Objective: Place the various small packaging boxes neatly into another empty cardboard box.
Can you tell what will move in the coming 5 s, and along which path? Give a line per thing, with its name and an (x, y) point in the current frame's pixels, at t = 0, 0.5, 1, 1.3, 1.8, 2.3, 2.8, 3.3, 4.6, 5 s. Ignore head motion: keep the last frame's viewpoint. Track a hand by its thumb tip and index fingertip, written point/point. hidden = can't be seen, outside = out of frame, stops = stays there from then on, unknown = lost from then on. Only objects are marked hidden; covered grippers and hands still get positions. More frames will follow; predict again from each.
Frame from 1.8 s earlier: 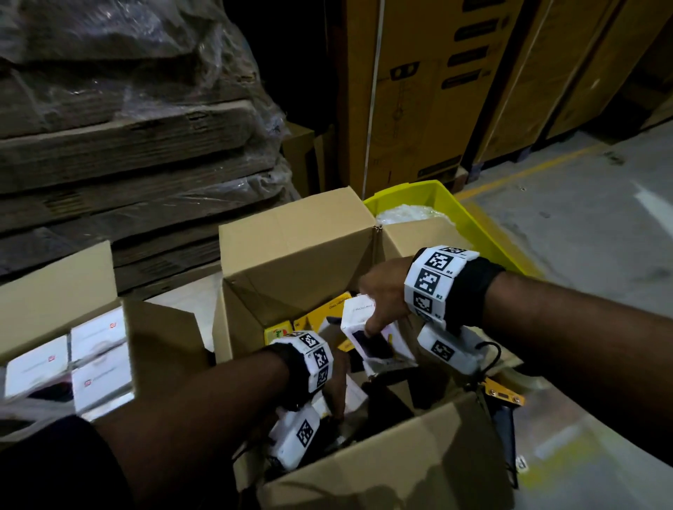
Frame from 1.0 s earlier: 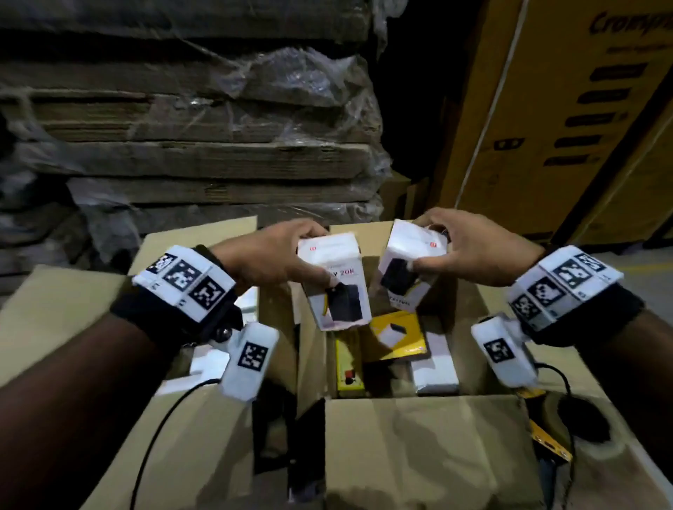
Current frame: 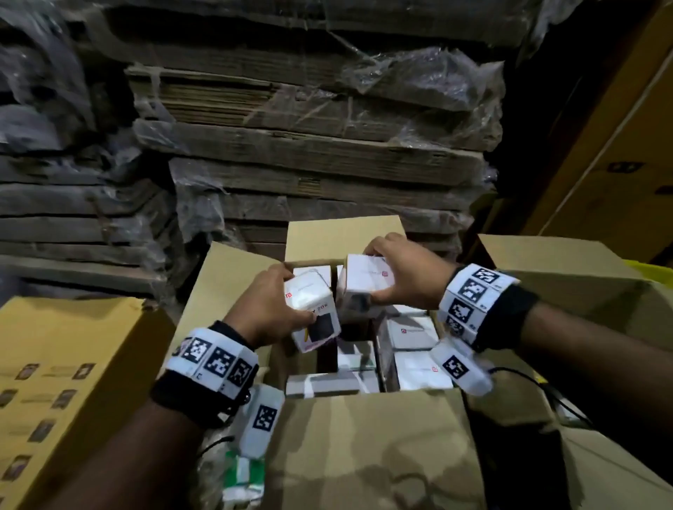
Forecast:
white power bank box: (365, 286) (357, 296) (350, 317) (349, 310) (333, 323) (326, 323) (323, 337) (321, 351) (325, 354) (327, 353)
white power bank box: (312, 310) (310, 317) (316, 325) (305, 323) (282, 313) (285, 312) (287, 316) (293, 309) (382, 279) (373, 277)
left hand: (314, 318)/(296, 279) (308, 327)/(290, 287) (315, 337)/(297, 293) (307, 330)/(284, 297) (286, 313)/(250, 292) (283, 307)/(246, 291) (291, 311)/(252, 294) (297, 308)/(258, 293) (338, 329)/(327, 330) (335, 340)/(328, 322)
right hand: (367, 303)/(366, 259) (360, 305)/(362, 269) (355, 332)/(353, 295) (355, 324)/(351, 293) (348, 316)/(316, 298) (327, 313)/(309, 306) (322, 319)/(304, 313) (350, 330)/(343, 329) (380, 297)/(390, 254) (372, 296)/(384, 253)

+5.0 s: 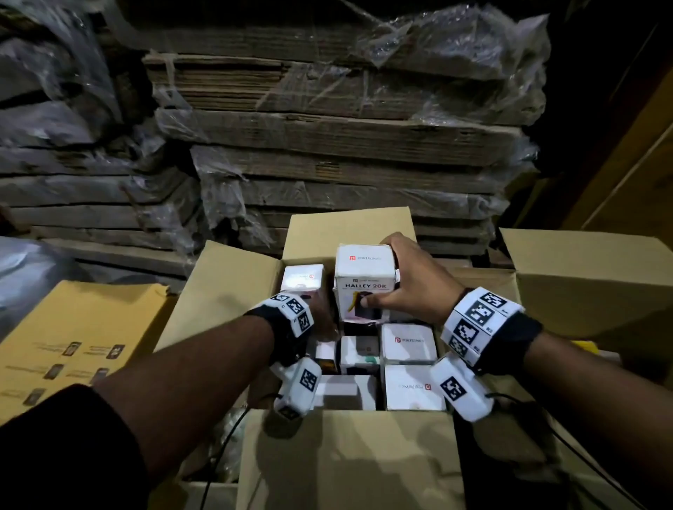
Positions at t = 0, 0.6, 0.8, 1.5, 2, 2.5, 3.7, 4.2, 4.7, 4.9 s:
white power bank box: (325, 354) (325, 362) (326, 363) (322, 358) (321, 353) (324, 353) (308, 362) stops
white power bank box: (364, 283) (366, 278) (368, 277) (371, 278) (369, 280) (369, 278) (303, 317) (295, 329) (307, 326) (305, 328)
left hand: (333, 341)/(330, 320) (330, 338)/(337, 310) (323, 346)/(335, 326) (328, 338)/(335, 323) (316, 342)/(339, 310) (315, 359)/(321, 342) (265, 332)/(264, 339) (267, 346)/(261, 341) (270, 346)/(257, 350) (274, 346)/(257, 347)
right hand: (361, 304)/(378, 256) (363, 300)/(379, 251) (364, 301)/(381, 252) (367, 301)/(385, 254) (365, 304)/(383, 257) (365, 301)/(383, 253) (312, 337)/(308, 288) (299, 352)/(298, 305) (312, 356)/(310, 301) (316, 355)/(305, 306)

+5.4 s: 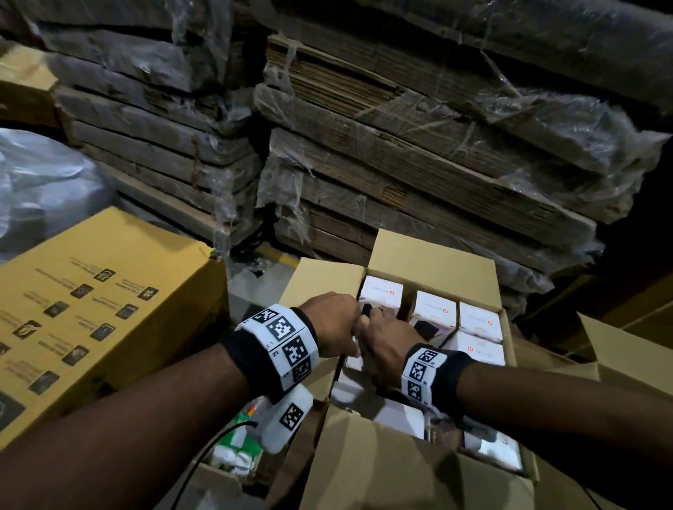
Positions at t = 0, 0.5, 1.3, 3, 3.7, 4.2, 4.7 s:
right hand: (372, 365)/(366, 329) (378, 360)/(377, 320) (388, 346)/(387, 333) unknown

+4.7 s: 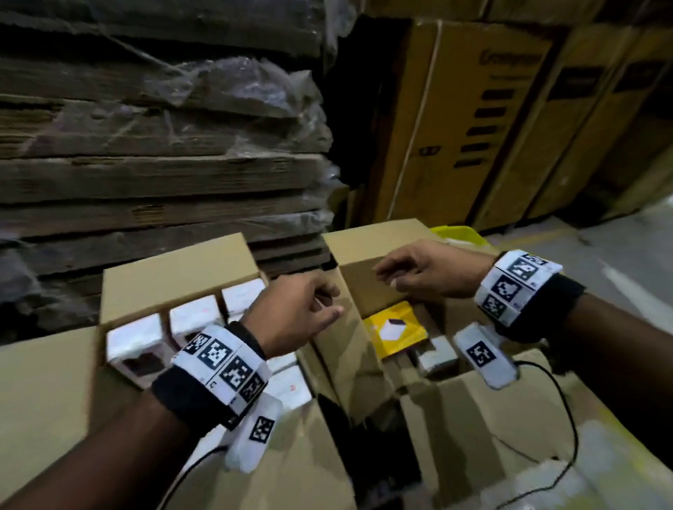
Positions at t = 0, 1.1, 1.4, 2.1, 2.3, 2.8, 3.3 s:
flat yellow charger box: (394, 329) (400, 341) (406, 345) (390, 267) (333, 252) (158, 362) (168, 389)
left hand: (341, 308)/(335, 296) (380, 337)/(381, 308) (380, 334)/(383, 308) (326, 312)/(310, 290) (267, 292)/(251, 290) (116, 366)/(136, 381) (135, 387)/(130, 411)
right hand: (392, 283)/(372, 272) (404, 319)/(405, 306) (407, 345)/(410, 325) (400, 249)/(388, 234) (347, 221)/(337, 211) (194, 396)/(174, 312) (222, 406)/(180, 334)

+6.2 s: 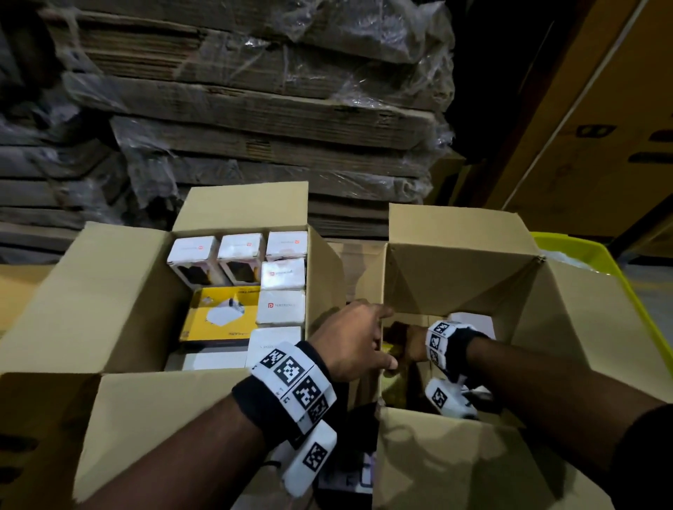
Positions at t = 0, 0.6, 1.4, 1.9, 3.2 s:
yellow-green Pearl box: (391, 363) (427, 297) (440, 287) (390, 254) (215, 281)
left hand: (401, 362)/(396, 303) (421, 342)/(398, 282) (445, 333)/(419, 283) (406, 299)/(378, 256) (188, 293)/(192, 253)
right hand: (390, 369)/(379, 344) (440, 288)/(445, 262) (451, 253)/(444, 243) (420, 203)/(407, 239) (234, 292)/(241, 259)

